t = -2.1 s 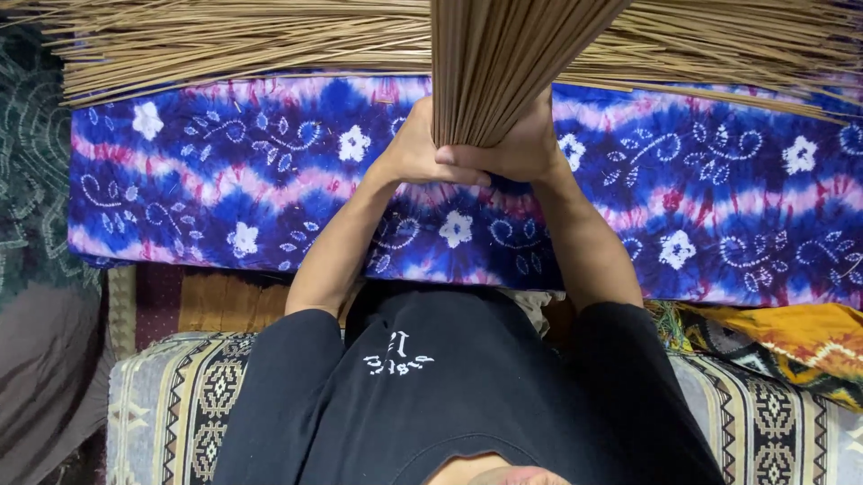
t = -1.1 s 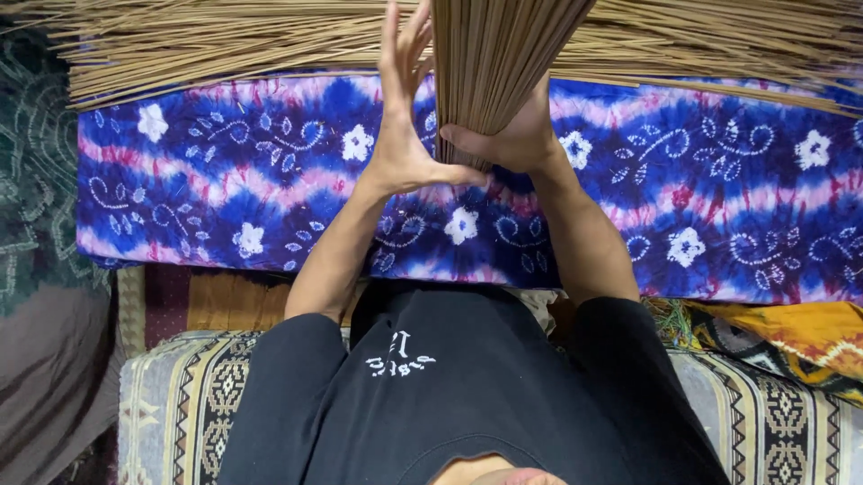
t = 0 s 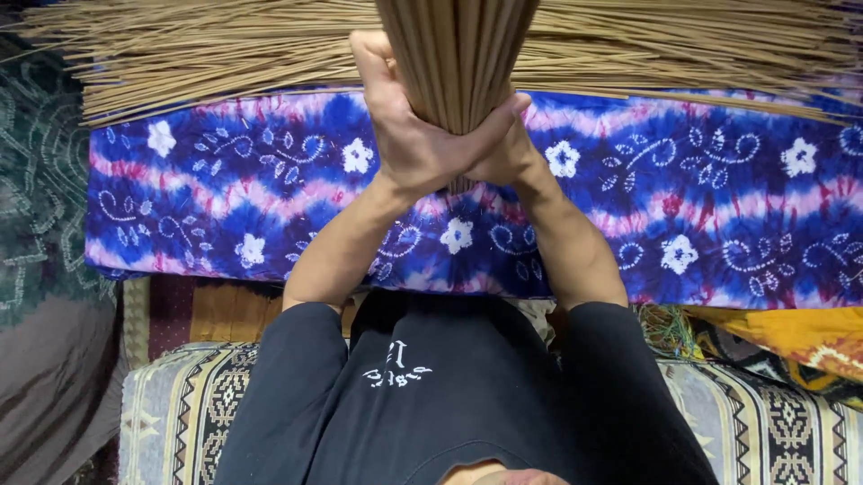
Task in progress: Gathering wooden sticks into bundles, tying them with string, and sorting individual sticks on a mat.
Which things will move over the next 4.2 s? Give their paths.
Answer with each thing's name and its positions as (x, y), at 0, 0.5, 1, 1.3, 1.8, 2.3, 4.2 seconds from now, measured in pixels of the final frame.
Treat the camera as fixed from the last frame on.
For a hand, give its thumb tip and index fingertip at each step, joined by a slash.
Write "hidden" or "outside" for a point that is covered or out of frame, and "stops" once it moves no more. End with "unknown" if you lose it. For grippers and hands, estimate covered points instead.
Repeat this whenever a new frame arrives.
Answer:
bundle of thin wooden sticks: (458, 61) (402, 60) (403, 70) (411, 80) (390, 115) (550, 129) (839, 279)
left hand: (519, 101)/(464, 61) (497, 90)/(415, 19) (519, 120)/(478, 40) (532, 135)/(495, 64) (526, 149)/(490, 99) (677, 200)/(667, 177) (856, 318)/outside
right hand: (423, 149)/(431, 110) (429, 152)/(442, 109) (476, 168)/(473, 82) (474, 174)/(486, 132) (473, 190)/(494, 121) (595, 187)/(660, 138) (610, 326)/(616, 328)

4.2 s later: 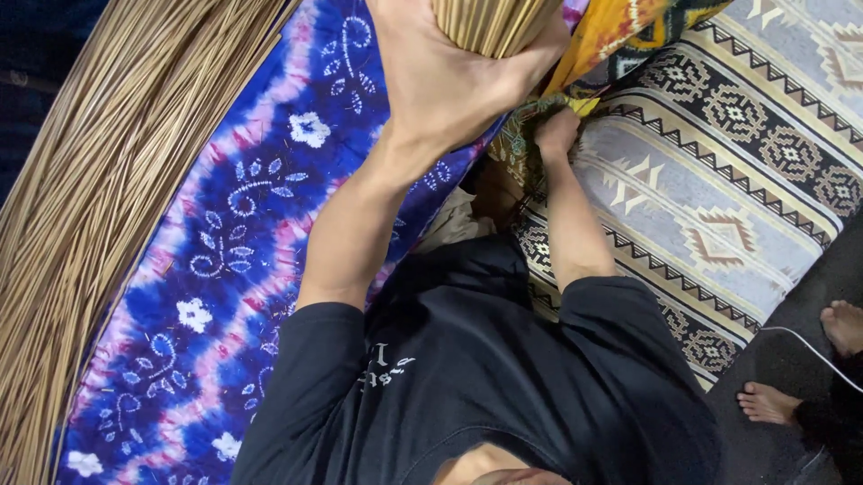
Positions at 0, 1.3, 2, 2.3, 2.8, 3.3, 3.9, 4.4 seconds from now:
bundle of thin wooden sticks: (496, 20) (488, 30) (473, 38) (444, 44) (143, 153) outside outside outside
red plastic string: hidden hidden (610, 6) (557, 38) (403, 111) (219, 196) (101, 256) hidden
left hand: (554, 25)/outside (544, 44)/(510, 10) (532, 52)/(484, 4) (505, 55)/(463, 16) (241, 139)/(131, 118) outside outside outside
right hand: (550, 122)/(556, 116) (583, 77)/(596, 76) (615, 15)/outside (562, 17)/outside (338, 44)/(316, 17) (131, 153)/(71, 163) outside outside

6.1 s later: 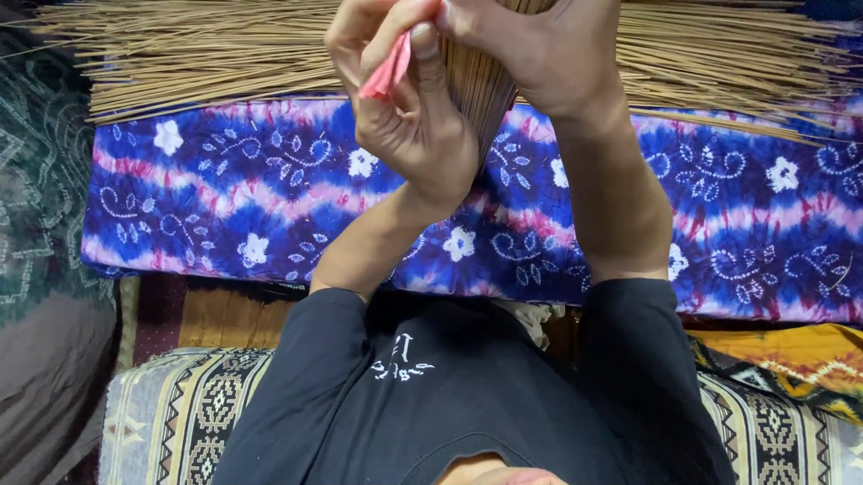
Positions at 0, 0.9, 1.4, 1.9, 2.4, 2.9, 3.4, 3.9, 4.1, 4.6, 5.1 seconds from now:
bundle of thin wooden sticks: (483, 67) (510, 25) (524, 2) (493, 1) outside outside outside outside outside outside outside
red plastic string: (391, 65) (444, 64) (556, 73) outside (534, 15) outside outside outside outside outside (549, 0)
left hand: (430, 41)/(425, 10) (459, 41)/(455, 9) (505, 77)/(520, 54) (493, 25)/outside outside (466, 8)/outside (473, 29)/outside (486, 15)/outside (489, 16)/outside (472, 8)/outside (461, 18)/outside

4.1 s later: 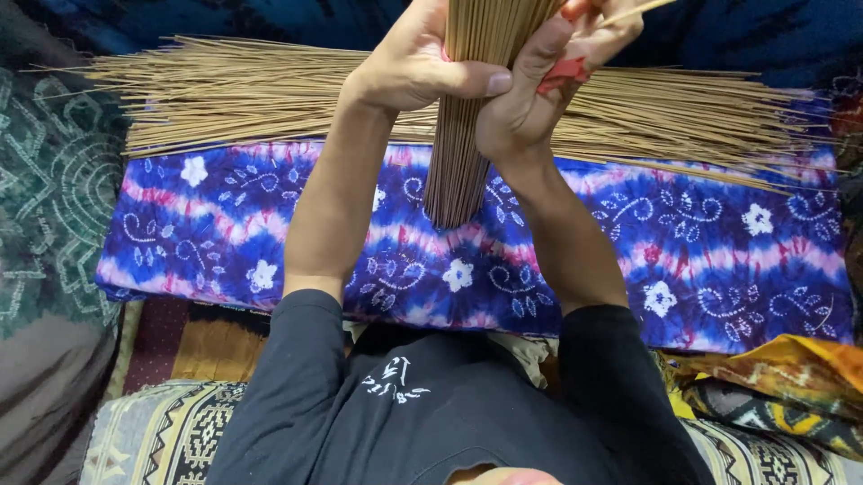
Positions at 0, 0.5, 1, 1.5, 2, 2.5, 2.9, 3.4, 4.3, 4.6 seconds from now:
bundle of thin wooden sticks: (479, 47) (473, 49) (463, 51) (449, 48) (453, 55) (437, 134) (434, 209) (435, 245) (442, 252) (439, 251)
red plastic string: (561, 73) (556, 62) (540, 77) (535, 66) (555, 42) (517, 122) (495, 185) (494, 224) (498, 236) (504, 250)
left hand: (495, 86)/(522, 25) (482, 81)/(501, 44) (473, 89)/(488, 43) (467, 78)/(476, 32) (495, 94)/(502, 76) (506, 169)/(500, 129) (497, 223)/(507, 198) (498, 248)/(501, 234) (504, 244)/(528, 294) (503, 253)/(492, 243)
right hand: (560, 49)/outside (541, 36)/outside (531, 49)/outside (520, 30)/outside (509, 25)/(517, 53) (489, 112)/(470, 113) (476, 187)/(483, 200) (482, 229)/(503, 236) (486, 238)/(513, 250) (492, 240)/(492, 240)

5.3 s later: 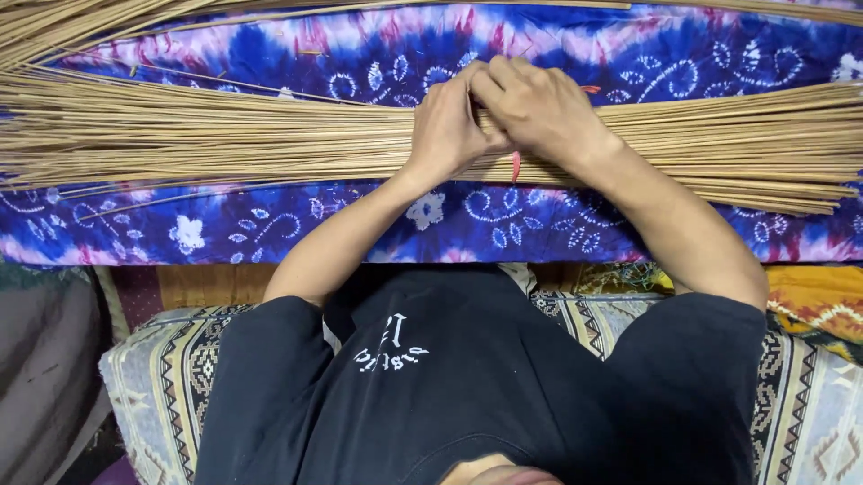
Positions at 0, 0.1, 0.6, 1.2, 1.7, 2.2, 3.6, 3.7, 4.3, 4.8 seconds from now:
bundle of thin wooden sticks: (418, 140) (421, 140) (424, 140) (419, 137) (420, 130) (428, 130) (416, 122) (414, 121) (426, 123) (411, 127)
red plastic string: (515, 155) (516, 153) (522, 128) (515, 120) (515, 106) (523, 100) (534, 104) (534, 106) (496, 100) (406, 110)
left hand: (508, 136)/(494, 84) (509, 137)/(495, 89) (528, 134)/(518, 126) (522, 118)/(506, 118) (518, 92)/(509, 93) (518, 69)/(518, 56) (397, 136)/(397, 93) (400, 127)/(396, 99) (412, 125)/(404, 100) (408, 124)/(410, 80)
right hand: (494, 104)/(488, 78) (487, 89)/(491, 77) (570, 96)/(526, 69) (532, 90)/(517, 86) (508, 121)/(515, 111) (507, 111)/(510, 104) (528, 98)/(529, 92) (528, 98)/(533, 92) (493, 105)/(486, 103) (403, 125)/(393, 118)

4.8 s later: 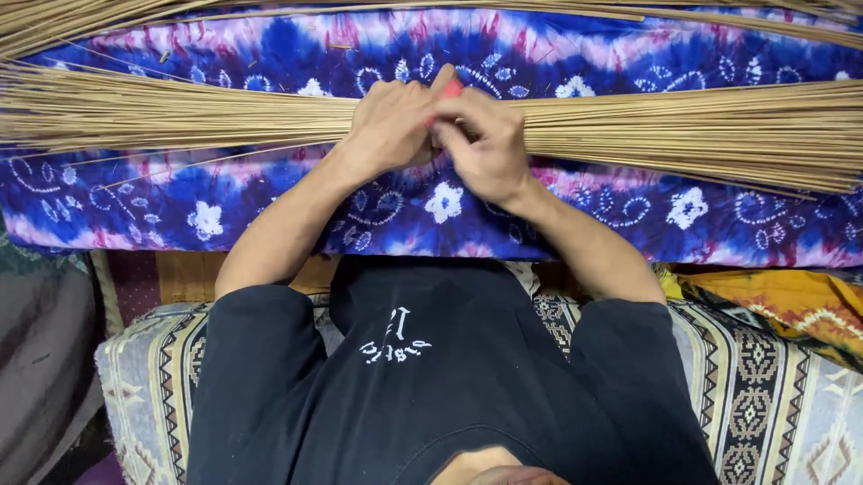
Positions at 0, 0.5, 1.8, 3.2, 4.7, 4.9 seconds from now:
bundle of thin wooden sticks: (438, 125) (389, 128) (289, 149) (259, 175) (265, 171) (268, 174)
red plastic string: (440, 108) (450, 118) (234, 145) (140, 151) (179, 156) (178, 166)
left hand: (433, 123)/(439, 80) (304, 145)/(302, 102) (212, 168)/(200, 140) (183, 157)/(167, 153) (179, 160)/(160, 148) (180, 166)/(158, 152)
right hand: (434, 123)/(427, 114) (445, 120)/(447, 113) (241, 150)/(219, 145) (137, 160)/(131, 156) (164, 144)/(148, 150) (168, 139)/(136, 156)

